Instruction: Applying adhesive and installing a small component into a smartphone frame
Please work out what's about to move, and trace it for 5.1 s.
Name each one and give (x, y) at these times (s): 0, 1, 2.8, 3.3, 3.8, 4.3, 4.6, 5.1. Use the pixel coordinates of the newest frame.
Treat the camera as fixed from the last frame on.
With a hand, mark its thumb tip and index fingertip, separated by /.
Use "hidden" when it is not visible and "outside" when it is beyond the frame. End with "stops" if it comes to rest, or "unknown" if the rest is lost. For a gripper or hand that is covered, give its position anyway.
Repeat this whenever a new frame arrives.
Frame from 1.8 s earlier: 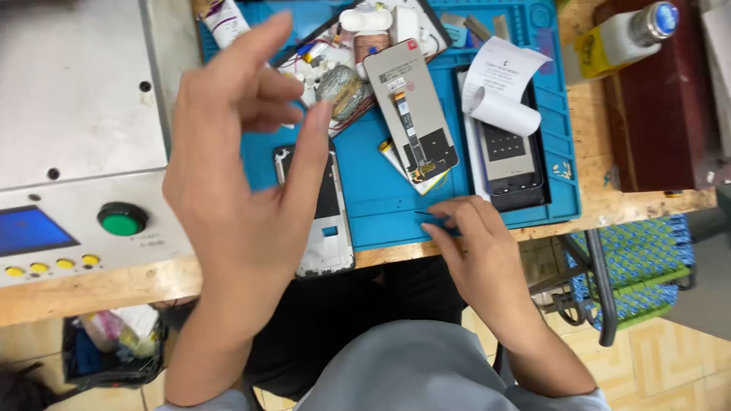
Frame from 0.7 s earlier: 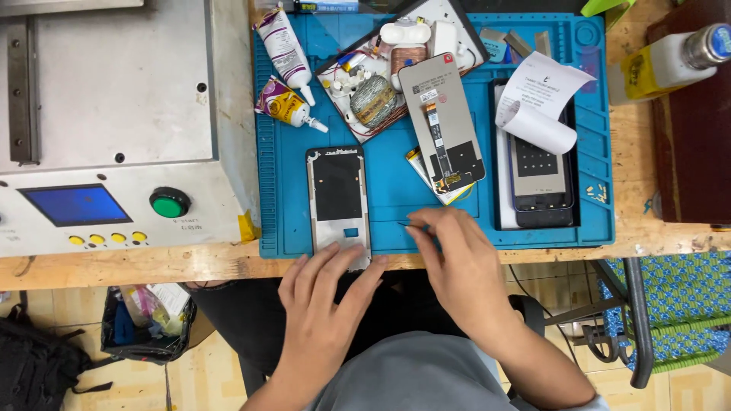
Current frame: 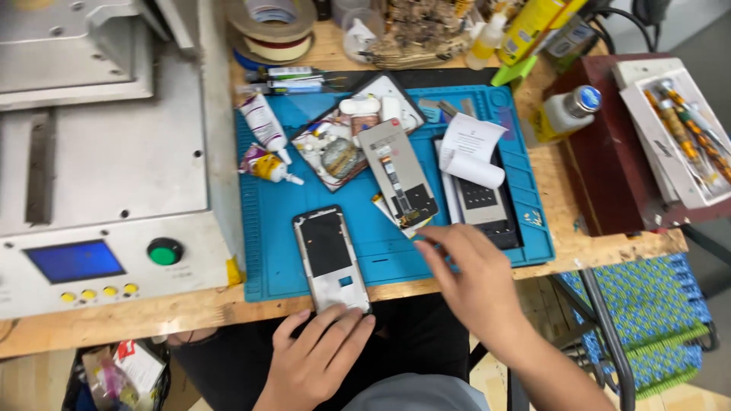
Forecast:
smartphone frame: (331, 261) (331, 261) (321, 250) (319, 246) stops
yellow glue tube: (265, 164) (242, 162) (391, 188) (328, 202) (323, 205) stops
left hand: (361, 337)/(370, 321) (356, 404)/(376, 396) (315, 257)/(310, 269) (309, 250)/(311, 237) (309, 248)/(307, 235) stops
right hand: (420, 247)/(420, 233) (269, 162)/(259, 151) (382, 182)/(390, 178) (319, 201)/(333, 194) (314, 204)/(326, 196) stops

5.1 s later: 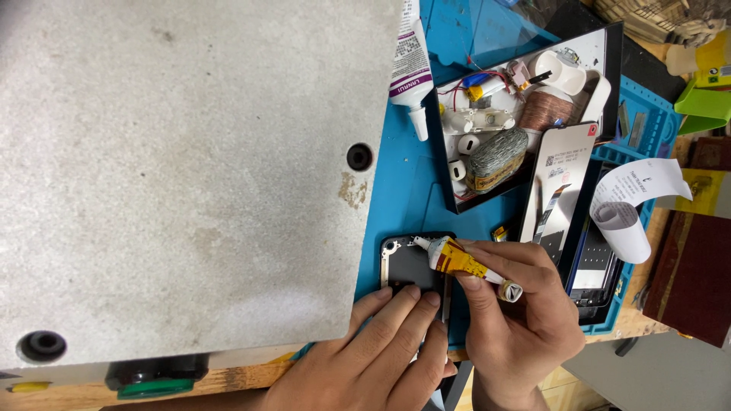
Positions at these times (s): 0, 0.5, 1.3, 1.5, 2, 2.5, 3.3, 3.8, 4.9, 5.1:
smartphone frame: (415, 305) (416, 304) (418, 305) (418, 304) (419, 304) (418, 305) (420, 307) (421, 307) outside outside
yellow glue tube: (463, 261) (514, 265) (499, 263) (528, 261) (487, 263) (486, 262) (494, 264) (489, 264) outside outside
left hand: (455, 368)/(443, 323) (459, 374)/(449, 329) (463, 373)/(453, 328) (462, 374)/(455, 328) (461, 368)/(451, 329) (462, 368)/(451, 329) (462, 370)/(451, 328) (465, 370)/(454, 327) outside outside
right hand: (463, 263)/(479, 257) (515, 273)/(530, 263) (502, 266)/(514, 257) (536, 267)/(540, 261) (487, 265)/(501, 257) (486, 264)/(500, 258) (493, 268)/(506, 259) (486, 267)/(502, 260) outside outside

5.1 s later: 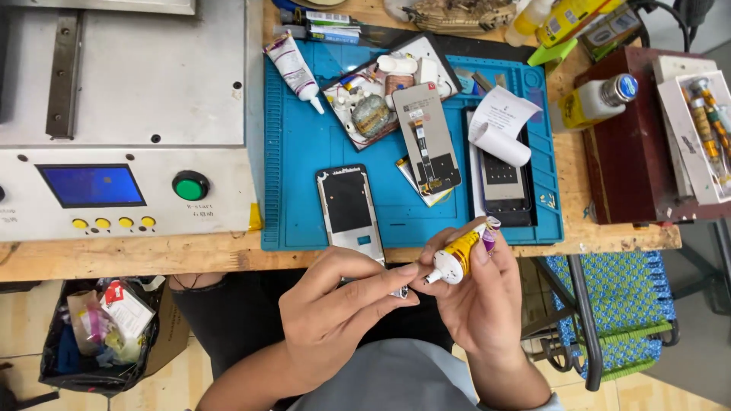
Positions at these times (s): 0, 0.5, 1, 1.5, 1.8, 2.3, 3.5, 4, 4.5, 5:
yellow glue tube: (460, 251) (485, 290) (491, 291) (491, 293) (488, 293) (501, 304) (361, 4) (290, 44) hidden hidden
small glue tube cap: (401, 292) (447, 331) (455, 333) (454, 338) (451, 338) (446, 320) hidden hidden hidden hidden
left hand: (410, 299)/(405, 268) (458, 328)/(452, 304) (462, 328)/(461, 307) (466, 333)/(461, 313) (465, 332)/(459, 312) (447, 318)/(448, 297) (328, 265)/(383, 245) (342, 280)/(378, 249) (310, 274)/(347, 249) (336, 277)/(345, 252)
right hand: (475, 249)/(455, 242) (496, 284)/(474, 276) (500, 285)/(477, 278) (501, 289)/(476, 282) (498, 289)/(475, 281) (506, 298)/(488, 287) outside unknown

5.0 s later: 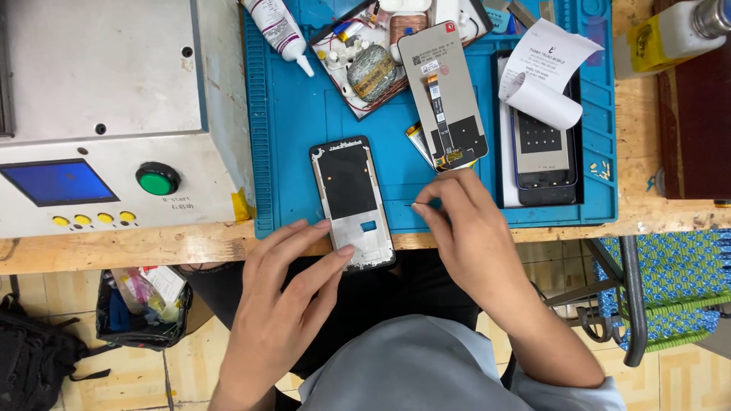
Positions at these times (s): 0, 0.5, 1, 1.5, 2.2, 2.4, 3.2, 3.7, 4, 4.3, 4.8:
smartphone frame: (353, 204) (353, 204) (353, 204) (353, 204) (353, 204) (353, 204) (354, 201) (354, 200) (352, 199) (375, 260) (400, 338)
tiny thin black strip: (410, 205) (410, 303) (413, 311) (414, 313) (409, 313) (406, 315) (405, 312) (418, 309) (418, 316) (430, 314) (421, 293)
left hand: (340, 273)/(347, 249) (407, 308)/(402, 279) (405, 315)/(404, 301) (402, 320)/(401, 306) (395, 328)/(396, 312) (395, 329)/(393, 309) (373, 191)/(313, 181) (389, 179)/(287, 117) (381, 181)/(270, 115) (384, 244)/(353, 173) (411, 332)/(388, 259)
right hand: (421, 207)/(422, 206) (426, 303)/(444, 270) (429, 311)/(436, 271) (437, 312)/(442, 283) (424, 326)/(424, 299) (421, 317)/(421, 300) (420, 310)/(422, 297) (435, 305)/(439, 296) (440, 309)/(442, 304) (454, 308)/(452, 301) (438, 301)/(441, 293)

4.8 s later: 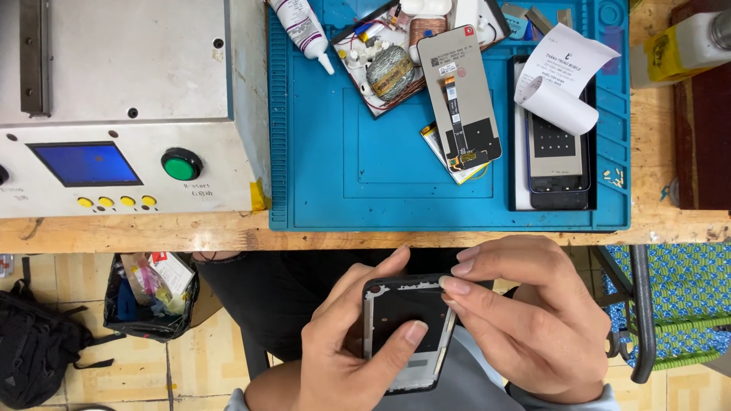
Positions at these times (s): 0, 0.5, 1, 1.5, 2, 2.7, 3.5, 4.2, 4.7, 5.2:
smartphone frame: (408, 335) (401, 325) (397, 318) (397, 320) (410, 320) (409, 319) (402, 322) stops
tiny thin black strip: (434, 285) (418, 276) (413, 272) (411, 275) (418, 276) (420, 278) hidden hidden hidden hidden
left hand: (423, 323)/(402, 252) (421, 315)/(402, 250) (415, 311)/(406, 256) (399, 281)/(407, 264) (405, 277)/(414, 264) (408, 281)/(414, 266) (410, 294)/(414, 273) (402, 293)/(408, 275) (406, 290)/(408, 278) (404, 288)/(405, 272)
right hand: (451, 292)/(455, 284) (442, 285)/(440, 273) (433, 276)/(434, 268) (428, 281)/(427, 267) (438, 281)/(436, 262) (431, 278)/(438, 266) (431, 289)/(437, 275) (424, 294)/(432, 279) (420, 293)/(429, 276) (422, 290)/(424, 272)

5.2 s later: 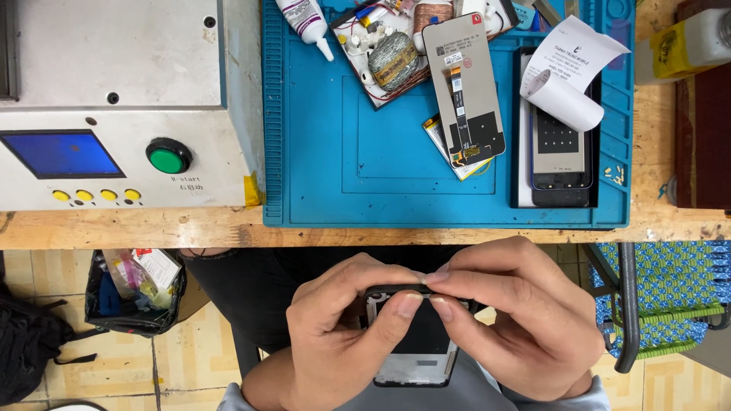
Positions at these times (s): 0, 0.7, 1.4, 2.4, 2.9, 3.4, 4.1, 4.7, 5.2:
smartphone frame: (416, 336) (405, 327) (400, 330) (398, 323) (401, 320) (400, 321) (407, 324) (400, 320) (394, 312)
left hand: (416, 295)/(416, 276) (409, 278)/(411, 260) (408, 288)/(405, 259) (404, 278)/(404, 252) (407, 276)/(404, 249) (411, 284)/(412, 255) (408, 279)/(417, 260) (399, 274)/(407, 253) (398, 271)/(403, 250)
right hand: (435, 296)/(438, 278) (427, 282)/(425, 266) (417, 282)/(422, 266) (421, 283)/(414, 256) (424, 279)/(418, 254) (430, 294)/(421, 270) (440, 284)/(432, 265) (429, 280)/(427, 263) (427, 267)/(419, 260)

